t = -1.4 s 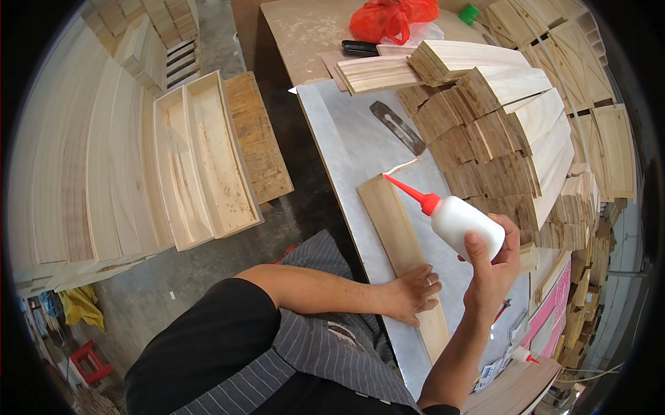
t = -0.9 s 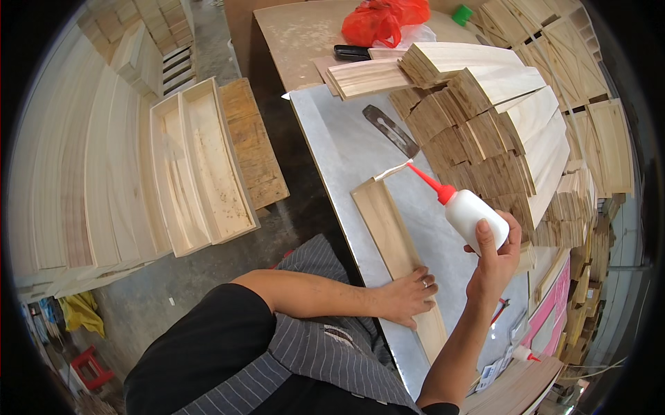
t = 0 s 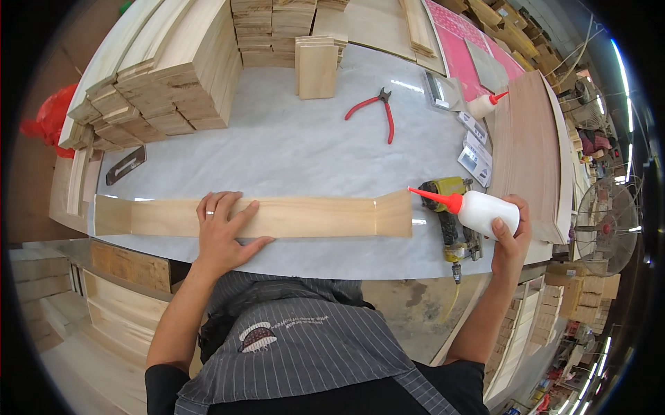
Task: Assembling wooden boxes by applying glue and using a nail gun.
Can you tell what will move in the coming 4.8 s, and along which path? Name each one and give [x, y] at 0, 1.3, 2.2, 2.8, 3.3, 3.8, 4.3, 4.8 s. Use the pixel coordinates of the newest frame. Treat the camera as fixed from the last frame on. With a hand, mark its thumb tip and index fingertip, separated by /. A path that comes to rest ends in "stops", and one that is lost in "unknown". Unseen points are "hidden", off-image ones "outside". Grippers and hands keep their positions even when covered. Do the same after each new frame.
white glue bottle with red nozzle: [484, 213] [493, 238] [413, 123] [419, 123] stops
wooden box frame: [265, 218] [272, 212] [246, 215] stops
long pale wooden plank: hidden hidden hidden hidden [92, 152] [109, 172] [167, 227] [174, 244]
left hand: [265, 240]/[254, 206] [266, 236]/[255, 202] [169, 42]/[126, 47] [161, 29]/[148, 27] [55, 137]/[59, 137] unknown
right hand: [498, 219]/[506, 198] [501, 249]/[509, 222] [409, 139]/[433, 119] [415, 188]/[434, 163] [450, 206]/[462, 192] [419, 209]/[437, 189] [250, 224]/[250, 185] [387, 226]/[433, 174]

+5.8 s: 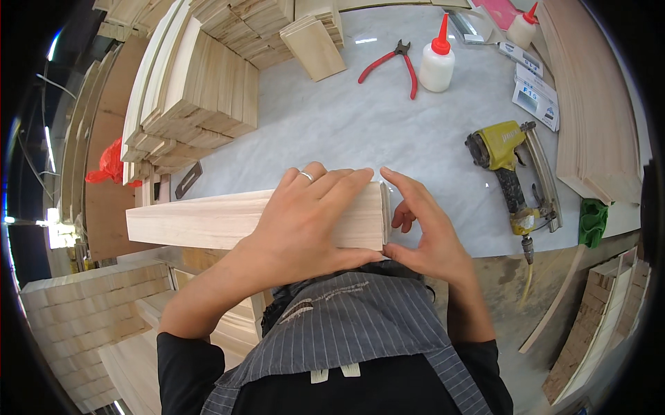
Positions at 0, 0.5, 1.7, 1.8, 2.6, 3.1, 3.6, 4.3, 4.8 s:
wooden box frame: [386, 215] [375, 218] [363, 220] [363, 220] hidden hidden hidden hidden hidden
long pale wooden plank: [249, 219] [263, 213] [267, 210] [267, 210] [257, 217] [262, 214] stops
yellow-green nail gun: [509, 164] [509, 164] [509, 164] [509, 164] [512, 155] [531, 175] [494, 175] [505, 243] [516, 229]
left hand: [367, 256]/[367, 176] [365, 248]/[374, 179] [363, 248]/[371, 179] [363, 248]/[371, 179] [380, 239]/[382, 177] [392, 239]/[391, 181] [395, 233]/[392, 183] [397, 233]/[394, 184] [407, 228]/[405, 179]
right hand: [384, 250]/[387, 172] [386, 248]/[381, 175] [383, 248]/[381, 175] [383, 248]/[381, 175] [502, 182]/[529, 152] [524, 216]/[538, 166] [504, 231]/[500, 169] [515, 298]/[541, 204] [538, 285]/[557, 195]

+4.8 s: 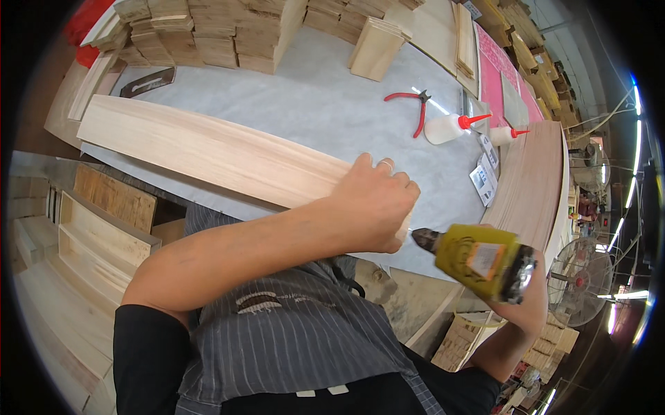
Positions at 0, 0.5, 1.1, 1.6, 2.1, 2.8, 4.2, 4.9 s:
wooden box frame: hidden [200, 193] [196, 212] [188, 211] [185, 211] [186, 209] [248, 202] [290, 221]
long pale wooden plank: [239, 161] [230, 161] [201, 175] [186, 175] [184, 178] [189, 178] [269, 149] [312, 149]
yellow-green nail gun: [478, 260] [559, 233] [556, 160] [281, 38] [226, 29] [195, 51] [524, 197] [459, 210]
left hand: [392, 237]/[405, 200] [384, 278]/[414, 202] [167, 186]/[179, 110] [171, 188]/[188, 109] [171, 192]/[186, 115] [172, 195]/[188, 115] [163, 164]/[159, 134] [154, 128]/[159, 136]
right hand: [482, 297]/[506, 250] [549, 260]/[570, 226] [636, 254]/[641, 223] [357, 142]/[344, 78] [265, 98]/[292, 50] [239, 105]/[237, 51] [506, 225]/[516, 210] [450, 178]/[476, 158]

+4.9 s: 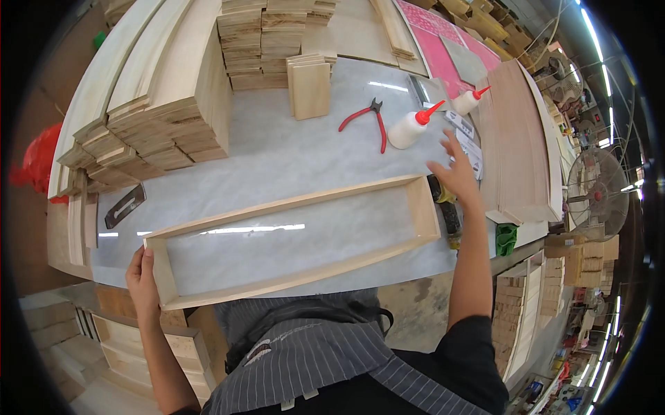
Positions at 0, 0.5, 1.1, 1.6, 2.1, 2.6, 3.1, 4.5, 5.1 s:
white glue bottle with red nozzle: [408, 130] [469, 102] [200, 195] [201, 199] [221, 198] [303, 201] [336, 201] [433, 205] [472, 205]
wooden box frame: [301, 275] [274, 285] [257, 285] [254, 287] [255, 291] [263, 291] [270, 287] [292, 277] [302, 273]
long pale wooden plank: [291, 203] [258, 211] [235, 213] [234, 216] [244, 219] [249, 216] [249, 215] [282, 205] [286, 202]
left hand: [148, 249]/[155, 251] [160, 252]/[165, 243] [165, 245]/[171, 235] [166, 246]/[172, 236] [164, 248]/[170, 238] [158, 250]/[165, 242] [152, 253]/[160, 244] [145, 256]/[152, 250] [143, 254]/[152, 247]
right hand: [429, 169]/[446, 138] [470, 109]/[458, 94] [193, 213]/[196, 171] [194, 216]/[195, 180] [216, 215]/[217, 180] [307, 217]/[315, 182] [341, 218]/[353, 184] [441, 214]/[454, 193] [478, 211]/[488, 198]

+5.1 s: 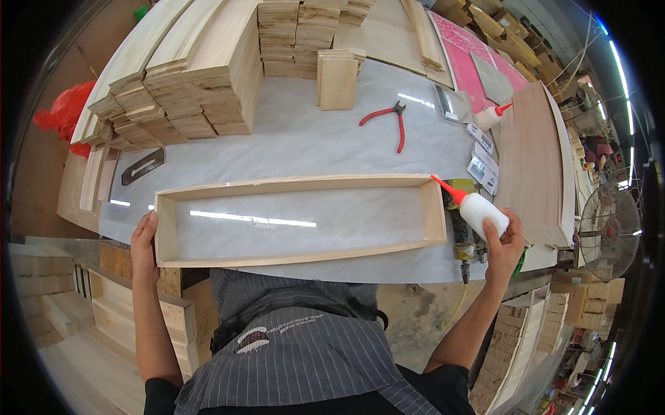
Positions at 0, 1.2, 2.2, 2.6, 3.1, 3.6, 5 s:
white glue bottle with red nozzle: [481, 214] [217, 181] [215, 242] [257, 250] [333, 263] [397, 266] [482, 273]
wooden box frame: [301, 257] [256, 262] [252, 261] [240, 260] [257, 262] [272, 259] [325, 252]
long pale wooden plank: [296, 185] [243, 192] [237, 188] [246, 192] [264, 193] [278, 190] [324, 181]
left hand: [151, 215]/[161, 212] [205, 267]/[176, 224] [204, 266]/[175, 223] [201, 266]/[172, 223] [185, 280]/[148, 231] [202, 272]/[172, 212] [287, 275]/[297, 218]
right hand: [487, 220]/[499, 209] [218, 190]/[231, 154] [223, 256]/[222, 216] [266, 265]/[267, 226] [338, 280]/[350, 243] [401, 283]/[419, 248] [485, 285]/[502, 267]

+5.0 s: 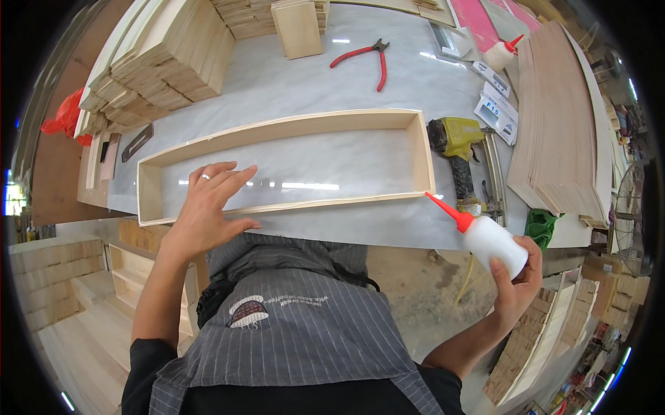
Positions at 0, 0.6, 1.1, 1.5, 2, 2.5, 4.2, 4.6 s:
white glue bottle with red nozzle: [492, 245] [482, 167] [485, 199] [486, 230] [487, 258] [473, 170] [456, 90] [452, 91]
wooden box frame: [291, 205] [285, 207] [286, 206] [285, 206] [283, 204] [281, 217] stops
long pale wooden plank: [286, 128] [278, 129] [280, 128] [280, 127] [277, 127] [270, 137] stops
left hand: [252, 229]/[256, 169] [250, 215]/[242, 210] [248, 216]/[242, 210] [247, 214]/[240, 208] [246, 212]/[239, 206] [181, 197]/[169, 177] [146, 184]/[138, 172] [109, 101]/[101, 86]
right hand: [494, 262]/[518, 240] [483, 179]/[506, 165] [486, 212]/[510, 196] [485, 244]/[511, 228] [487, 273]/[513, 253] [485, 189]/[502, 169] [448, 97]/[464, 82] [518, 116]/[536, 100]

